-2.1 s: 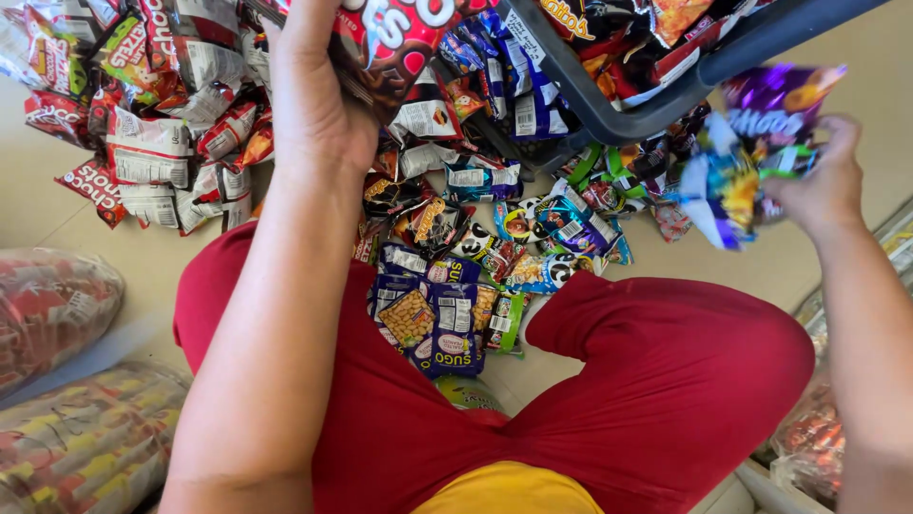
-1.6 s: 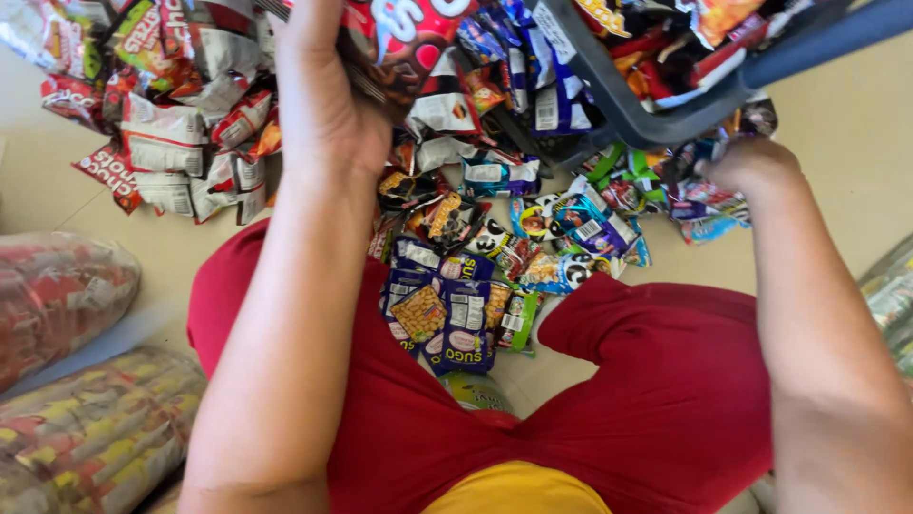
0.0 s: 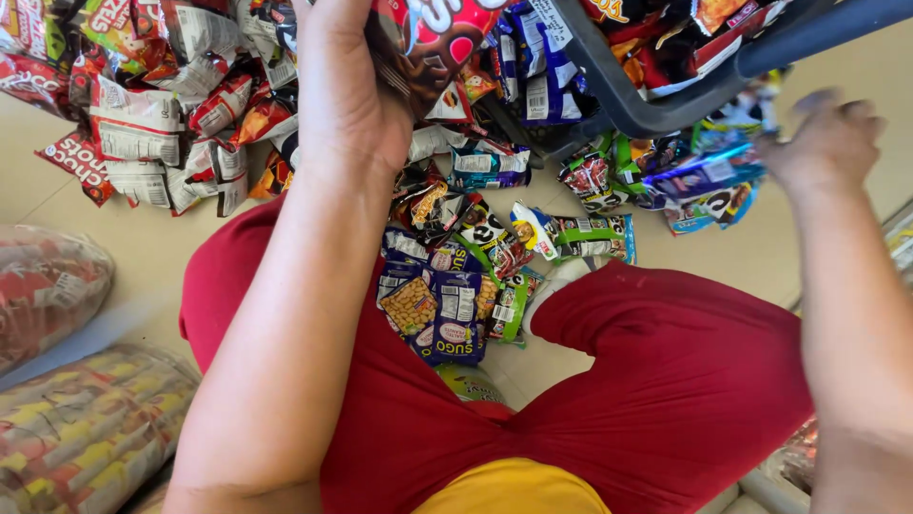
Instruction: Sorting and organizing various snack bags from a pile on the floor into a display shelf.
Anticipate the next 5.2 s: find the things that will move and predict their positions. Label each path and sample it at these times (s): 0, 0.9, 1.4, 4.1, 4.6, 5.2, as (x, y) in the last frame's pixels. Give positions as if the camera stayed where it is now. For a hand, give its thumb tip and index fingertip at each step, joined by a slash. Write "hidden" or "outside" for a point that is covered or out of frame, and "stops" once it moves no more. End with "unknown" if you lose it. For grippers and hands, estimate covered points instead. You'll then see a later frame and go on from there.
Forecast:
red Choco Knots bags: (439, 40) hidden hidden hidden hidden (370, 4)
yellow, white and blue snack packet: (532, 231) (601, 191) (618, 219) stops
teal and purple snack packet: (489, 166) (489, 166) (489, 166) (658, 226) (673, 224) (673, 224)
green panda snack packet: (511, 307) (511, 307) (511, 307) (511, 307) (521, 280) (703, 164)
right hand: (748, 149)/(790, 120) (601, 218)/(621, 183) (462, 243)/(448, 175) (639, 234)/(630, 219) (513, 277)/(522, 238) (718, 180)/(763, 104)

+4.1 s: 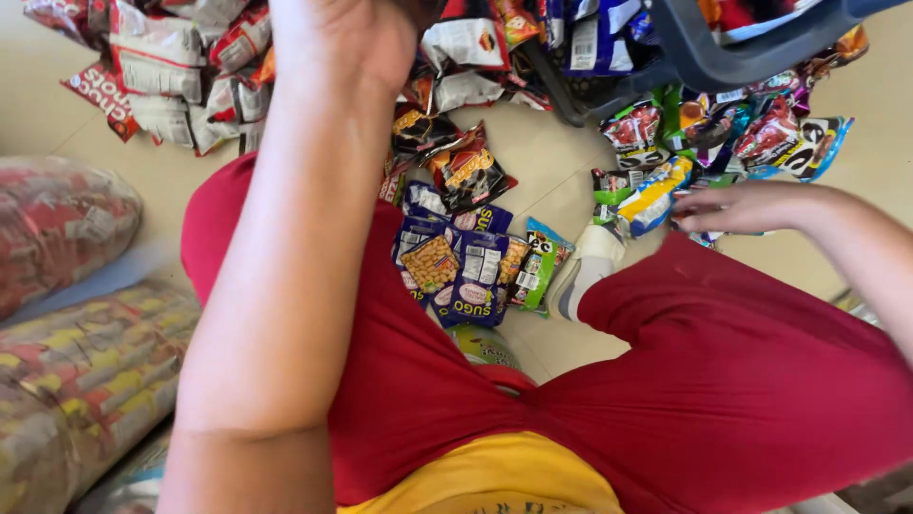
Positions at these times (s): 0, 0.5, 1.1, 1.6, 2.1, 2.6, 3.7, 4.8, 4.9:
red Choco Knots bags: hidden hidden (258, 13) hidden outside hidden hidden (487, 174) (497, 167)
green panda snack packet: (539, 267) (546, 266) (764, 160) (790, 165) stops
right hand: (682, 228)/(673, 211) (538, 263)/(552, 222) (782, 174)/(851, 89) (795, 264)/(873, 151) (647, 159)/(727, 7) (576, 131)/(600, 38) (511, 147)/(502, 83) (525, 177)/(576, 153) (528, 172)/(581, 157)

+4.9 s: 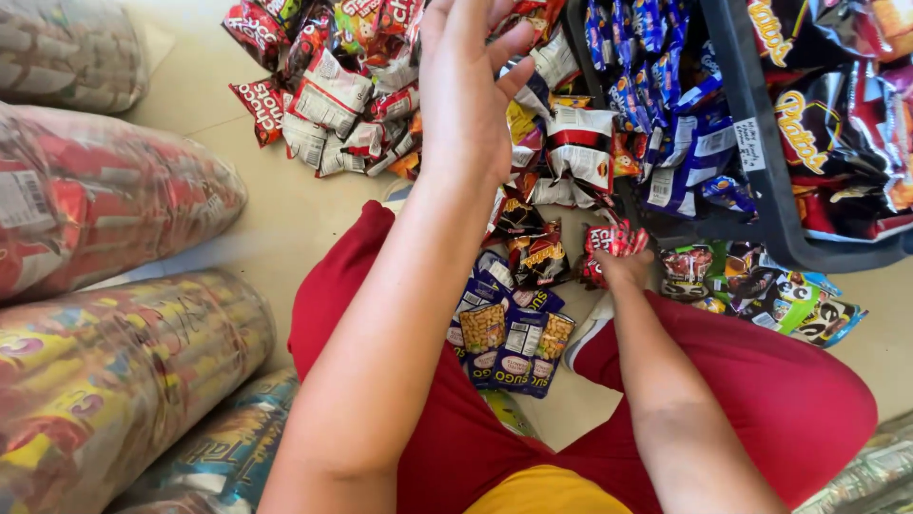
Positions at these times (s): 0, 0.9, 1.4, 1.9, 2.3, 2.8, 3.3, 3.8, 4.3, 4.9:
red Choco Knots bags: (613, 247) (657, 252) stops
black and red Piattos bag: (538, 257) (544, 241) (559, 243) (555, 141) (543, 51) (545, 53) (593, 30) (620, 29) (659, 35) (614, 50)
black and red Piattos bag: (581, 146) (581, 146) (581, 146) (581, 146) (584, 169) (606, 162) (649, 130) (646, 147) (682, 135) (683, 129)
left hand: outside (620, 88)/(595, 67) (606, 156)/(572, 134) (575, 158)/(522, 104) (561, 34)/outside (553, 42)/(506, 17) (571, 73)/(562, 38) (617, 68)/(576, 15) (631, 81)/(625, 28) (672, 126)/(622, 64)
right hand: (596, 252)/(642, 254) (545, 237)/(545, 241) (587, 246)/(583, 241) (611, 179)/(610, 171) (575, 184)/(607, 185) (607, 172)/(644, 159) (716, 180)/(689, 165) (671, 158)/(694, 92) (716, 149)/(736, 50) (767, 132)/(741, 65)

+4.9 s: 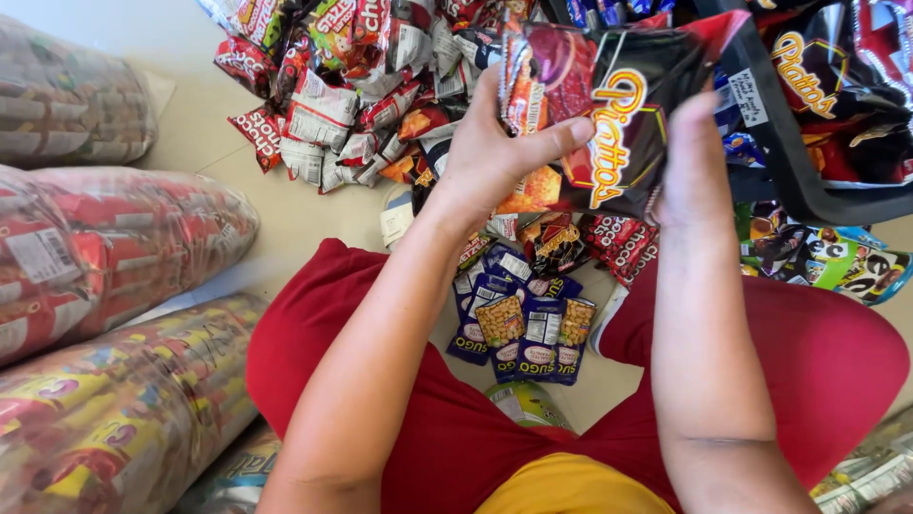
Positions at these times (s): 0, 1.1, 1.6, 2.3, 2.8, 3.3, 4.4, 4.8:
black and red Piattos bag: (611, 117) (561, 101) (580, 147) (422, 69) (464, 0) (456, 4) (370, 168) (481, 283)
black and red Piattos bag: (552, 243) (544, 228) (667, 175) (625, 45) (631, 8) (599, 11) (636, 109) (591, 408)
small orange pretzel packet: hidden hidden hidden (599, 149) (599, 166) (569, 260) (535, 266) (535, 266)
left hand: (582, 126)/(535, 65) (503, 99)/(530, 58) (526, 107)/(558, 79) (330, 48)/outside (358, 33)/outside (359, 21)/(416, 5) (425, 74)/(491, 62) (489, 136)/(548, 135)
right hand: (681, 114)/(662, 39) (573, 211)/(582, 203) (667, 68)/(655, 57) (612, 112)/(618, 102) (591, 170)/(612, 160) (564, 258)/(592, 253) (596, 155)/(615, 123) (647, 146)/(646, 87)

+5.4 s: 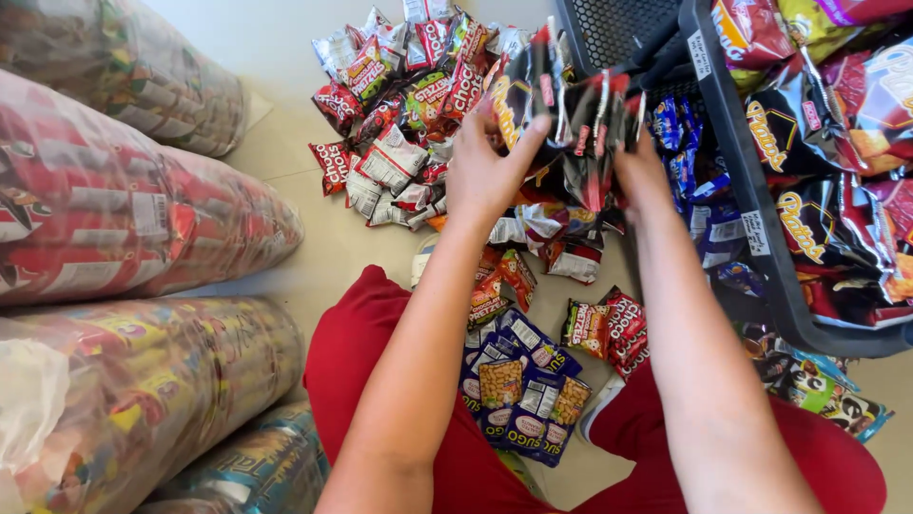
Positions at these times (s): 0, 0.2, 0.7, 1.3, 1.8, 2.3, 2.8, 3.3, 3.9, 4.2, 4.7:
black and red Piattos bag: (531, 103) (489, 136) (486, 190) (475, 178) stops
black and red Piattos bag: (592, 136) (538, 119) (480, 133) stops
white-backed red snack packet: hidden hidden (497, 257) (497, 257) (497, 257) (497, 257) (497, 257) (495, 255) (489, 300) (558, 282) (754, 274)
left hand: (534, 127)/(490, 126) (505, 175)/(463, 155) (497, 187)/(459, 181) (474, 241)/(440, 230) (440, 274)/(427, 257) (459, 269)/(442, 242) (485, 271)/(494, 262) (462, 258)/(468, 253) (463, 263)/(468, 254) (480, 238)/(480, 232) (580, 182)/(598, 167)
right hand: (611, 147)/(621, 117) (582, 114)/(606, 79) (563, 159)/(571, 118) (623, 286)/(618, 259) (595, 277)/(593, 249) (604, 276)/(601, 249) (604, 279)/(602, 251) (609, 279)/(606, 252) (598, 282)/(601, 257) (575, 272)/(584, 241) (669, 220)/(645, 194)

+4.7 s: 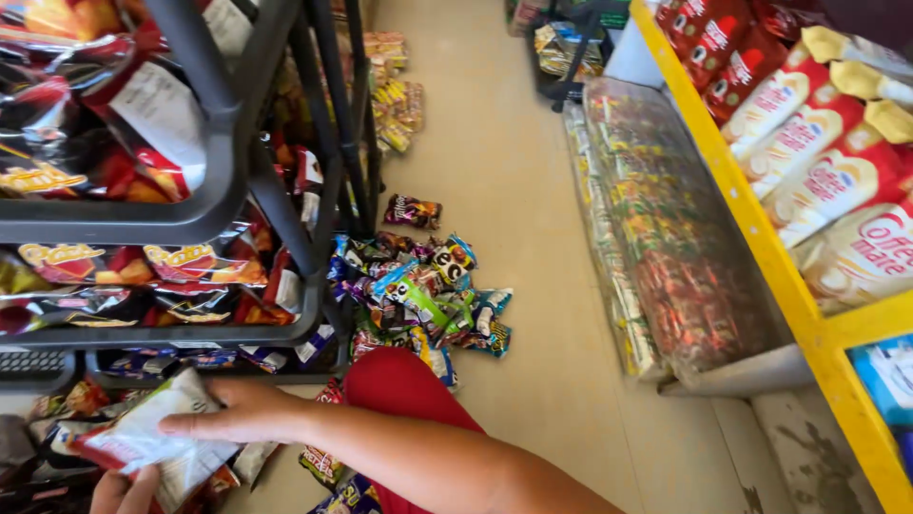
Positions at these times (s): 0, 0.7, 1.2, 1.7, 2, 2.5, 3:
small orange pretzel packet: (322, 464) (322, 464) (322, 464) (322, 464) (322, 464) (322, 464) (354, 451)
white-backed red snack packet: (164, 435) (161, 441) (150, 485) outside outside stops
left hand: (166, 457)/(167, 425) (162, 436)/(164, 427) (127, 473)/(140, 456) outside outside outside outside
right hand: (172, 428)/(174, 414) (164, 428)/(195, 409) (149, 443)/(179, 429) (198, 463)/(212, 415) (233, 430)/(229, 431) (284, 430)/(281, 397) (349, 459)/(344, 438)

